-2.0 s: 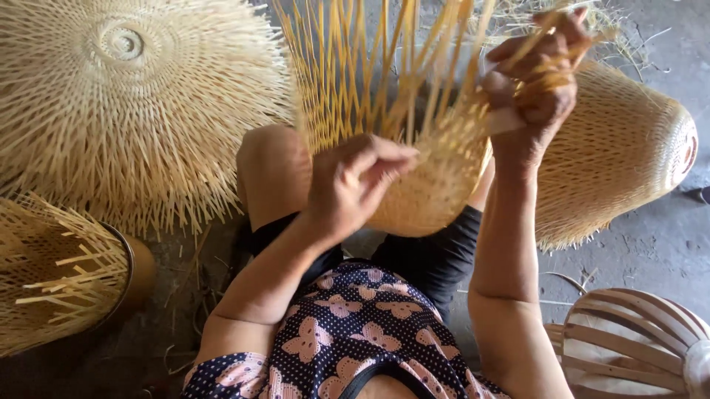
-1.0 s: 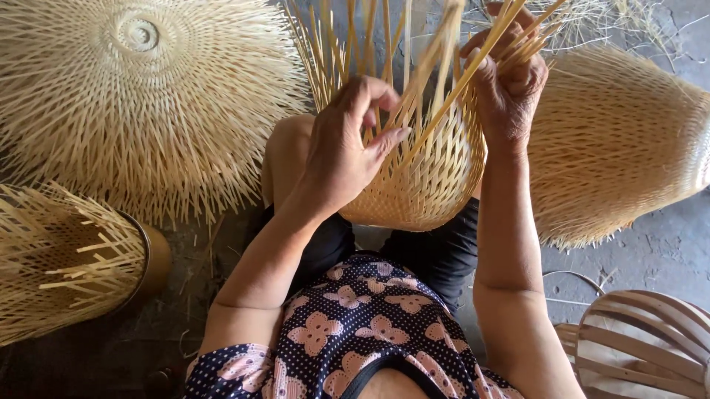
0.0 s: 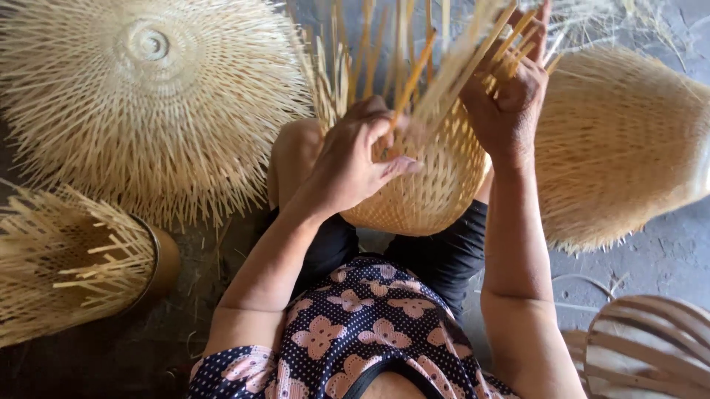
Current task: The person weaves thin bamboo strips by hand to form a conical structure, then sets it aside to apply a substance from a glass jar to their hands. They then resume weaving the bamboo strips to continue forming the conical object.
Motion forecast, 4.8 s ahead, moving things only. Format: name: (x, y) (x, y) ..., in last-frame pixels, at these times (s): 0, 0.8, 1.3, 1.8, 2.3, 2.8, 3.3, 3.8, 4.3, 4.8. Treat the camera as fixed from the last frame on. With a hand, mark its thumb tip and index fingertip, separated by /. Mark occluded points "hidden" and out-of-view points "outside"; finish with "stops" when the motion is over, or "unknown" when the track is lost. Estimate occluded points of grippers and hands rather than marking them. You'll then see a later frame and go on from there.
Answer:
left hand: (420, 169)/(405, 136) (420, 159)/(407, 145) (417, 154)/(408, 148) (430, 171)/(420, 151) (428, 156)/(423, 149) (428, 151)/(419, 145) (427, 144)/(423, 142) (424, 145)/(426, 143) (418, 141)/(405, 132) (409, 144)/(399, 144)
right hand: (471, 81)/(465, 72) (426, 119)/(448, 99) (412, 119)/(436, 112) (454, 157)/(468, 131) (469, 62)/(479, 66) (430, 109)/(451, 90) (429, 100)/(446, 89) (431, 91)/(456, 89) (433, 116)/(453, 92) (418, 107)/(447, 81)

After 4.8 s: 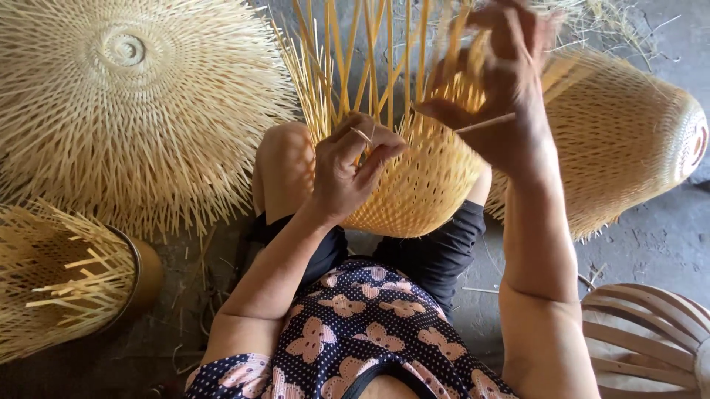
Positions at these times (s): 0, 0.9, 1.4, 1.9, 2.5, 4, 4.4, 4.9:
golden woven bamboo cone: (416, 168) (413, 171) (415, 174) (418, 171) (402, 162) (402, 165) (402, 164) (414, 163)
left hand: (401, 145)/(392, 145) (407, 144)/(405, 135) (398, 147)/(409, 139) (411, 161)/(418, 161) (362, 133)/(363, 127) (376, 134)/(370, 112) (384, 151)/(383, 135) (398, 149)/(393, 153)
right hand: (411, 109)/(439, 83) (449, 73)/(465, 77) (447, 96)/(451, 80) (413, 131)/(435, 102) (429, 74)/(440, 75) (417, 83)/(428, 72) (416, 84)/(430, 79) (421, 88)/(434, 79)

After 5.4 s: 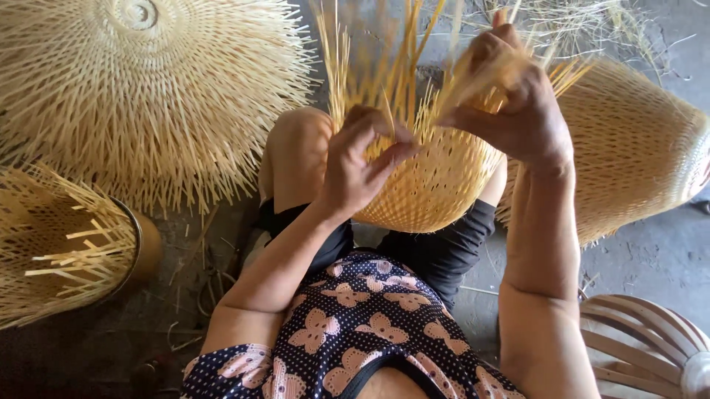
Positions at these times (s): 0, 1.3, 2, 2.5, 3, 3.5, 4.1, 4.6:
left hand: (411, 148)/(404, 144) (445, 158)/(455, 153) (438, 155)/(430, 142) (407, 130)/(406, 103) (429, 149)/(424, 143) (421, 139)/(414, 132) (413, 150)/(407, 147) (409, 154)/(415, 157)
right hand: (432, 122)/(447, 102) (432, 114)/(452, 90) (452, 103)/(470, 94) (464, 94)/(469, 93) (453, 108)/(466, 72) (443, 118)/(471, 92) (459, 89)/(472, 96) (432, 107)/(448, 94)

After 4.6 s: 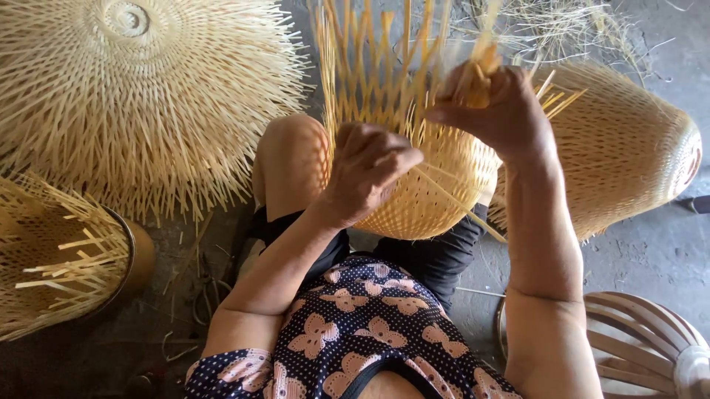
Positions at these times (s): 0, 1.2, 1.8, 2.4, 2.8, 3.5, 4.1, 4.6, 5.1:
golden woven bamboo cone: (422, 166) (417, 165) (417, 165) (405, 170) (406, 169) (416, 169) (412, 170) (417, 172) (432, 154)
left hand: (409, 154)/(415, 157) (413, 153)/(408, 149) (410, 146)/(409, 155) (421, 114)/(408, 59) (416, 117)/(411, 73) (415, 138)/(404, 135) (420, 120)/(409, 104) (420, 130)/(410, 120) (344, 122)/(327, 99)
right hand: (432, 108)/(448, 96) (413, 120)/(437, 103) (414, 123)/(435, 107) (421, 103)/(442, 104) (417, 104)/(437, 104) (426, 101)/(439, 80) (420, 103)/(446, 96) (423, 103)/(433, 75) (410, 88)/(426, 68)

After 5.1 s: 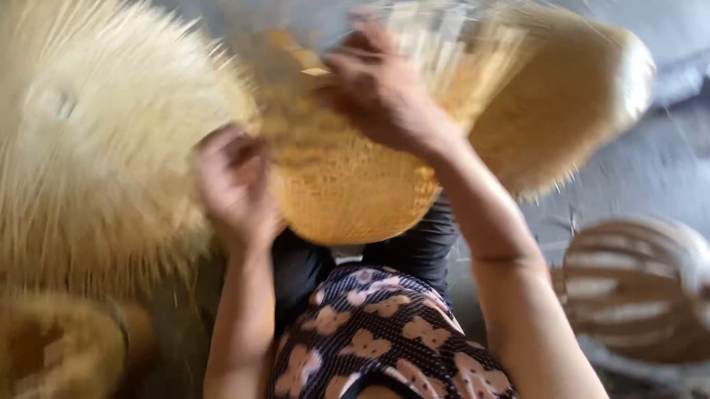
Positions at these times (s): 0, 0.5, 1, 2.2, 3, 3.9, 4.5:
golden woven bamboo cone: (355, 155) (564, 62) (607, 48) (612, 42) (225, 65) stops
left hand: (270, 146)/(242, 130) (280, 161)/(269, 160) (318, 147)/(310, 142) (356, 150)/(349, 142) (225, 253)/(218, 249) (187, 358)/(183, 382) (176, 389)/outside
right hand: (318, 95)/(325, 70) (621, 80)/(630, 85) (595, 118)/(581, 122) (533, 154)/(521, 149) (403, 128)/(394, 125) (299, 111)/(302, 112) (302, 70)/(298, 68)

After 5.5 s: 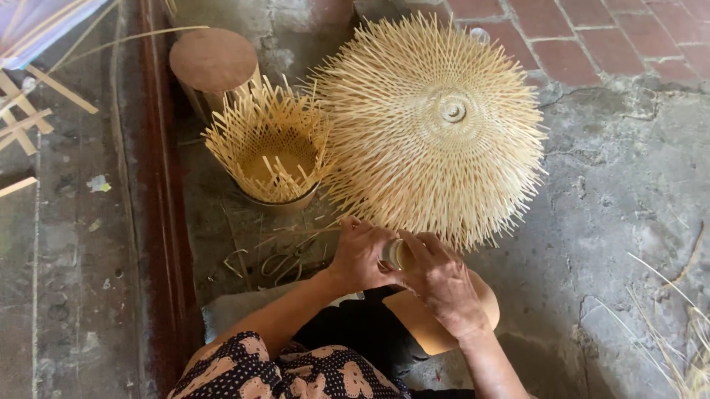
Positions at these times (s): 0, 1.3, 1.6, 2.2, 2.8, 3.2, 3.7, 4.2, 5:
small glass jar: (390, 255) (419, 347) (415, 260) (414, 251) (407, 240) (404, 236) (399, 239) (342, 239) (210, 188)
gold jar lid: (405, 255) (523, 234) (538, 251) (532, 255) (432, 257) (426, 244) (414, 238) (343, 238) (207, 178)
left hand: (406, 273)/(395, 236) (451, 324)/(443, 310) (430, 269)/(427, 222) (420, 265)/(429, 217) (418, 256)/(421, 218) (421, 260)/(425, 216) (396, 258)/(415, 223) (346, 245)/(352, 222) (213, 158)/(207, 170)
right hand: (393, 272)/(397, 239) (493, 247)/(525, 208) (520, 266)/(543, 229) (515, 273)/(533, 236) (404, 282)/(434, 233) (393, 263)/(424, 215) (387, 255)/(425, 210) (396, 275)/(404, 225) (525, 270)/(546, 251)

